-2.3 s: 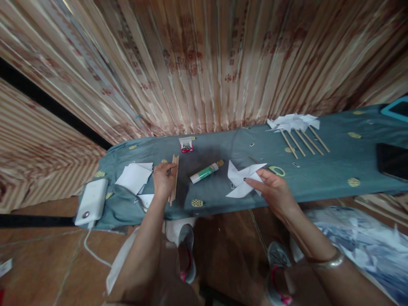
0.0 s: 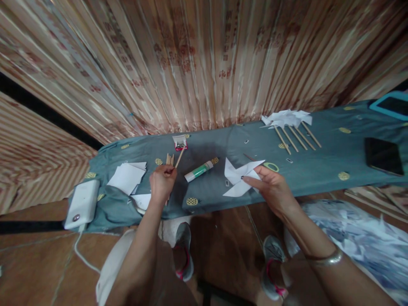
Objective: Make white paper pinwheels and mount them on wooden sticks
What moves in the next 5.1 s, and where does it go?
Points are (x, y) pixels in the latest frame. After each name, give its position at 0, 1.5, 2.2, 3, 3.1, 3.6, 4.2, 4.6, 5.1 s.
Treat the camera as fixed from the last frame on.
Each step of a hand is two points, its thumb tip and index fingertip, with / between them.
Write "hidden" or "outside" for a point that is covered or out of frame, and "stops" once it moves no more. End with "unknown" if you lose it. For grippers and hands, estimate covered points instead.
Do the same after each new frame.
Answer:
white paper pinwheel: (242, 178) (227, 201) (226, 207) (222, 197) (222, 197) (223, 198) (222, 198) (223, 195) (221, 194)
wooden stick: (174, 170) (224, 215) (225, 223) (225, 218) (225, 218) (226, 221) (226, 221) (227, 222) (226, 227)
left hand: (175, 170)/(176, 171) (225, 215)/(227, 217) (225, 221)/(228, 221) (225, 215)/(229, 222) (225, 215)/(228, 222) (225, 217)/(228, 228) (226, 217)/(228, 228) (226, 217)/(228, 229) (227, 218)/(228, 217)
right hand: (242, 178)/(245, 174) (233, 203)/(231, 198) (231, 206)/(230, 200) (231, 199)/(225, 193) (231, 200)/(224, 192) (232, 199)/(226, 192) (233, 199)/(225, 192) (228, 196)/(226, 191) (223, 191)/(222, 189)

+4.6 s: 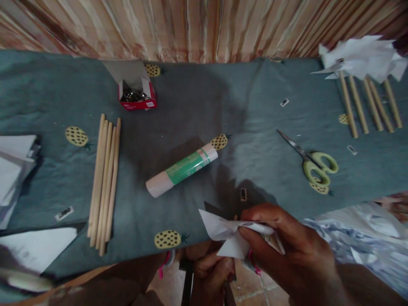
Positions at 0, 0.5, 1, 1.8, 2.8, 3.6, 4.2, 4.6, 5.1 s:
white paper pinwheel: (235, 229) (227, 218) (230, 218) (231, 212) (231, 218) (231, 217) (228, 220) (229, 219) (228, 216)
wooden stick: (231, 260) (233, 283) outside outside (234, 302) outside (222, 305) outside (227, 302)
left hand: (233, 256)/(233, 271) (240, 272)/(233, 251) outside/(239, 267) (252, 289)/(241, 274) (246, 285)/(239, 271) (250, 299)/(240, 271) (238, 302)/(230, 268) (244, 296)/(235, 274) (243, 292)/(235, 271)
right hand: (246, 230)/(245, 224) (238, 224)/(235, 216) (227, 214)/(230, 202) (222, 202)/(222, 188) (232, 214)/(230, 204) (226, 216)/(232, 200) (223, 226)/(232, 205) (223, 223)/(230, 203) (227, 223)/(230, 199)

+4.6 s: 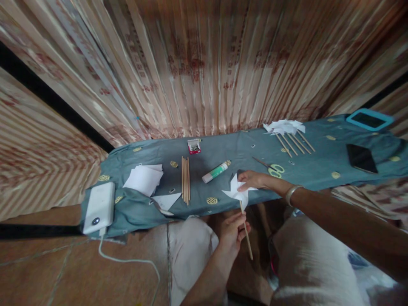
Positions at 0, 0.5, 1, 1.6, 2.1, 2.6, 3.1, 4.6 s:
white paper pinwheel: (238, 190) (237, 190) (239, 190) (239, 191) (236, 190) (242, 173) (259, 156) (261, 152)
wooden stick: (245, 227) (244, 225) (238, 225) (247, 227) (242, 225) (246, 208) (256, 187) (258, 182)
left hand: (248, 215)/(245, 214) (248, 215)/(245, 214) (244, 214)/(241, 214) (251, 215)/(247, 214) (247, 213)/(244, 213) (250, 200)/(246, 198) (263, 181)/(257, 179) (267, 176)/(259, 174)
right hand: (236, 194)/(238, 189) (238, 194)/(238, 187) (238, 195)/(239, 187) (238, 194)/(239, 187) (235, 192)/(239, 188) (273, 159)/(272, 155) (276, 159)/(267, 163) (287, 160)/(286, 168)

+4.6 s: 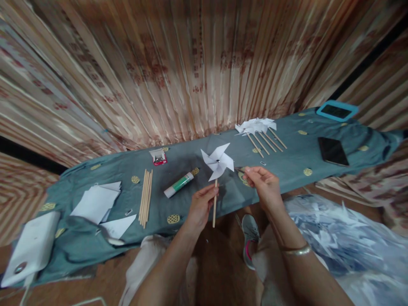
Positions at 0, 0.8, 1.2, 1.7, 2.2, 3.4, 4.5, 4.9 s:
white paper pinwheel: (217, 161) (236, 168) (233, 166) (232, 164) (231, 163) (238, 168) (243, 172) (242, 172)
wooden stick: (215, 196) (226, 201) (224, 198) (224, 196) (222, 197) (225, 199) (226, 205) (226, 204)
left hand: (222, 189)/(219, 185) (234, 196)/(230, 192) (232, 194)/(228, 190) (231, 193)/(227, 189) (230, 192)/(226, 188) (234, 196)/(229, 191) stops
right hand: (243, 168)/(245, 175) (244, 168)/(244, 168) (239, 171)/(239, 173) (241, 174)/(240, 174) (237, 177)/(236, 177) (244, 173)/(244, 172) (258, 167)/(257, 169) (255, 169)/(254, 170)

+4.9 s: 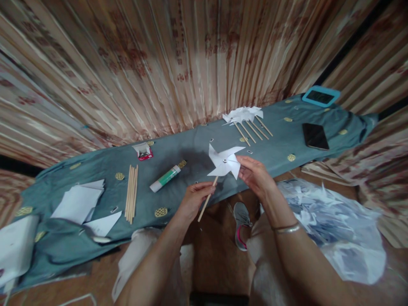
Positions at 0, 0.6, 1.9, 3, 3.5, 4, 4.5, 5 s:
white paper pinwheel: (225, 162) (223, 159) (222, 158) (221, 157) (218, 154) (215, 153) stops
wooden stick: (210, 194) (210, 190) (211, 190) (211, 188) (209, 186) (206, 187) stops
left hand: (219, 188)/(215, 184) (218, 186)/(215, 183) (218, 185)/(215, 181) (218, 184)/(215, 181) (215, 182)/(213, 178) (213, 182)/(210, 178) stops
right hand: (237, 158)/(237, 159) (231, 161)/(234, 161) (225, 165)/(228, 163) (226, 164)/(227, 162) (237, 157)/(236, 159) (230, 162)/(230, 163) (222, 169)/(223, 171) (216, 171)/(219, 176)

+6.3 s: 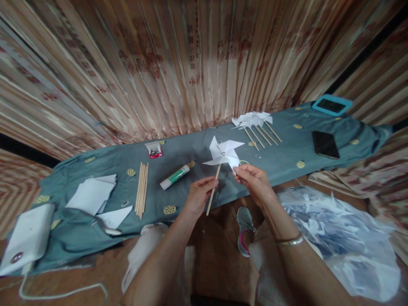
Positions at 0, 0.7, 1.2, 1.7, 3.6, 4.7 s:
white paper pinwheel: (224, 153) (225, 153) (211, 145) (193, 137) (229, 124) (231, 125)
wooden stick: (215, 184) (216, 185) (207, 180) (198, 172) (237, 136) (240, 141)
left hand: (222, 181)/(218, 178) (223, 181)/(219, 178) (216, 176)/(212, 172) (206, 171)/(204, 167) (211, 178)/(208, 173) unknown
right hand: (234, 169)/(236, 171) (222, 173)/(226, 178) (213, 180)/(217, 185) (206, 185)/(207, 190) (239, 146)/(242, 147) (199, 173)/(200, 166)

